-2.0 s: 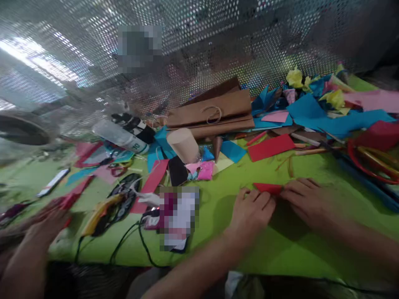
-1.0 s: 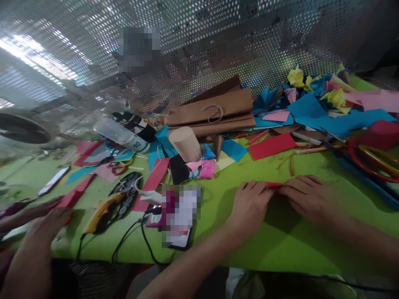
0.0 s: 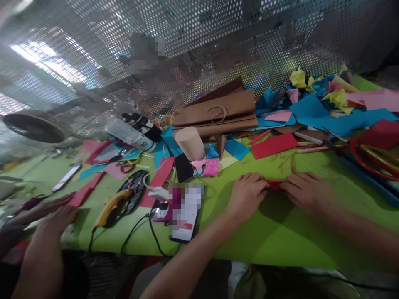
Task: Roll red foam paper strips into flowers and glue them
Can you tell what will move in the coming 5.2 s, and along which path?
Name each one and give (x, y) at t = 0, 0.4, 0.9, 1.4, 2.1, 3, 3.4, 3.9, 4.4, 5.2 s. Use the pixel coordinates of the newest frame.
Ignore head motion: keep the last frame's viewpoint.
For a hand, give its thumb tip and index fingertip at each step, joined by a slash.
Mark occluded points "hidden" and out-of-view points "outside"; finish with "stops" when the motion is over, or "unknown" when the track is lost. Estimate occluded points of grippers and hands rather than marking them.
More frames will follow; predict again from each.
small red paper piece: (274, 184) (276, 184) (274, 184) (274, 183) (275, 181) (275, 179) (277, 180) (279, 176) (282, 162) (281, 175)
thin wooden stick: hidden hidden hidden hidden hidden hidden (290, 181) (291, 178) (300, 153) (301, 154)
left hand: (265, 191)/(268, 190) (268, 190)/(270, 190) (266, 187)/(271, 182) (266, 186)/(269, 185) (264, 184)/(270, 184) (267, 182)/(269, 182) (266, 182)/(271, 179) (270, 182)/(272, 178) (284, 160)/(281, 174) (285, 167)/(285, 180)
right hand: (286, 187)/(281, 189) (288, 185)/(281, 188) (286, 184)/(282, 186) (285, 185)/(279, 184) (285, 182)/(279, 184) (287, 180)/(280, 182) (289, 180)/(286, 182) (287, 175)/(285, 177) (291, 141)/(283, 146) (278, 163)/(280, 170)

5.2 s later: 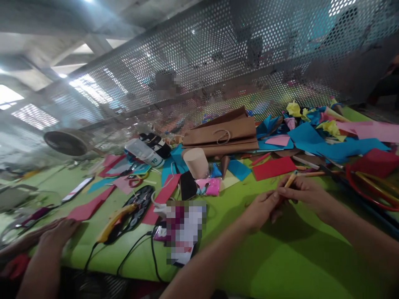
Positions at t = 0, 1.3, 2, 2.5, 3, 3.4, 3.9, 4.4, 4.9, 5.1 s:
small red paper piece: (280, 198) (281, 196) (273, 191) (268, 193) (273, 195) (273, 186) (273, 183) (272, 187) (269, 190) (271, 194)
thin wooden stick: (289, 182) (294, 179) (328, 161) (283, 170) stops
left hand: (282, 191)/(285, 204) (283, 202)/(285, 202) (276, 193)/(274, 203) (267, 183)/(276, 195) (273, 200)/(274, 180) (276, 197)/(273, 184) (275, 192)/(268, 177) (274, 188)/(272, 180) (267, 183)/(270, 177) (271, 187)/(274, 177)
right hand: (276, 187)/(279, 192) (278, 185)/(283, 189) (336, 145)/(324, 158) (286, 178)/(283, 169) (276, 195)/(279, 192) (285, 182)/(286, 182) (283, 182)/(286, 184) (280, 184)/(284, 190) (282, 182)/(284, 184) (279, 184)/(277, 181)

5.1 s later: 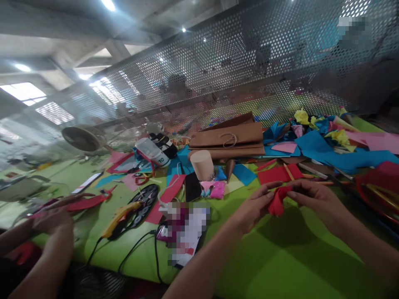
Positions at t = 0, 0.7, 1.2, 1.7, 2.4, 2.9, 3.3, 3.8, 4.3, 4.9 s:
small red paper piece: (278, 201) (274, 197) (274, 220) (271, 220) (263, 215) (268, 215) stops
thin wooden stick: (291, 176) (291, 176) (293, 182) (287, 193) (257, 228) (268, 226) (267, 225) (269, 225) stops
left hand: (279, 193)/(281, 183) (279, 199)/(275, 193) (274, 220)/(273, 200) (267, 228)/(268, 225) (255, 231)/(260, 222) (255, 225)/(266, 219) (255, 224)/(265, 220) (266, 226)/(268, 223) stops
right hand: (287, 191)/(284, 189) (286, 192)/(295, 203) (308, 184)/(292, 184) (298, 190)/(289, 186) (278, 224)/(269, 222) (290, 227)/(284, 224) (288, 227)/(283, 226) (285, 222)/(286, 223) (287, 224)/(282, 226) (279, 219)/(282, 224)

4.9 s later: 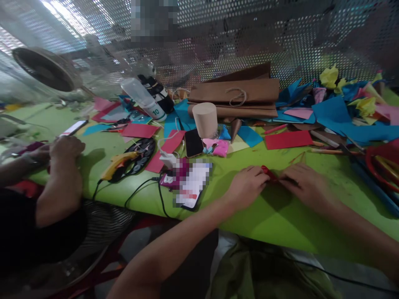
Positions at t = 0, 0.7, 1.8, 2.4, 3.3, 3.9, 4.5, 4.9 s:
small red paper piece: (269, 174) (268, 171) (267, 170) (266, 167) (268, 166) (274, 162) (280, 158) (285, 164)
thin wooden stick: (281, 179) hidden hidden hidden hidden hidden (300, 151) (307, 155)
left hand: (266, 183)/(268, 181) (265, 182)/(265, 182) (260, 174)/(260, 176) (262, 177)/(264, 173) (261, 169)/(262, 168) (264, 166)/(264, 165) (278, 164)/(272, 170) (284, 171)/(277, 175)
right hand: (281, 178)/(281, 183) (281, 173)/(280, 177) (278, 173)/(277, 177) (283, 172)/(274, 176) (280, 168)/(275, 172) (281, 165)/(276, 169) (313, 152)/(303, 148) (301, 158)/(293, 163)

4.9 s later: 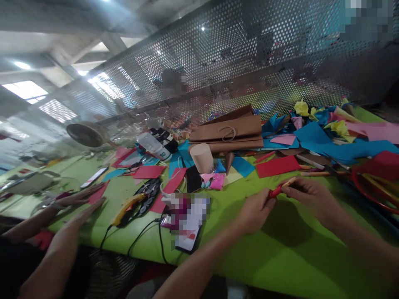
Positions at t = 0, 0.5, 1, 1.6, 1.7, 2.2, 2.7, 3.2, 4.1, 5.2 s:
small red paper piece: (275, 192) (275, 194) (276, 195) (278, 195) (279, 194) (268, 188) (272, 195) (269, 193) (281, 191) (273, 192)
thin wooden stick: (287, 184) (285, 185) (283, 186) (290, 182) (291, 181) (307, 171) (292, 173) stops
left hand: (275, 199)/(269, 204) (273, 203)/(274, 201) (279, 198)/(272, 208) (281, 202)/(273, 208) (282, 202)/(272, 206) (271, 192)/(265, 204) (277, 201)/(279, 201) (281, 202)/(277, 194) (274, 194)/(279, 190) (275, 197)/(269, 192)
right hand: (281, 188)/(279, 191) (278, 188)/(282, 195) (283, 182)/(283, 187) (291, 175)/(292, 180) (293, 174)/(294, 178) (322, 155)/(320, 159) (299, 167)/(313, 146) (275, 191)/(276, 190) (283, 185)/(281, 186) (276, 192)/(280, 202)

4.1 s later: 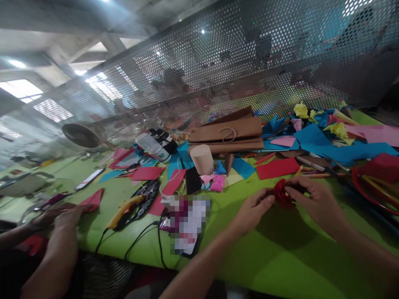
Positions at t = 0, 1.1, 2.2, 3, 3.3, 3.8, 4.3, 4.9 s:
small red paper piece: (282, 194) (275, 194) (274, 195) (279, 202) (277, 206) (277, 207) (270, 190) (282, 182)
left hand: (276, 196)/(281, 192) (277, 199)/(270, 194) (280, 203)/(278, 193) (282, 212)/(284, 205) (278, 208)/(282, 203) (284, 209)/(286, 212) (274, 193)/(277, 188) (283, 179)/(284, 176)
right hand: (285, 188)/(282, 188) (278, 194)/(282, 204) (278, 195)/(280, 201) (280, 194)/(278, 186) (279, 194)/(278, 198) (279, 196)/(281, 202) (284, 186)/(278, 181) (285, 189)/(287, 191)

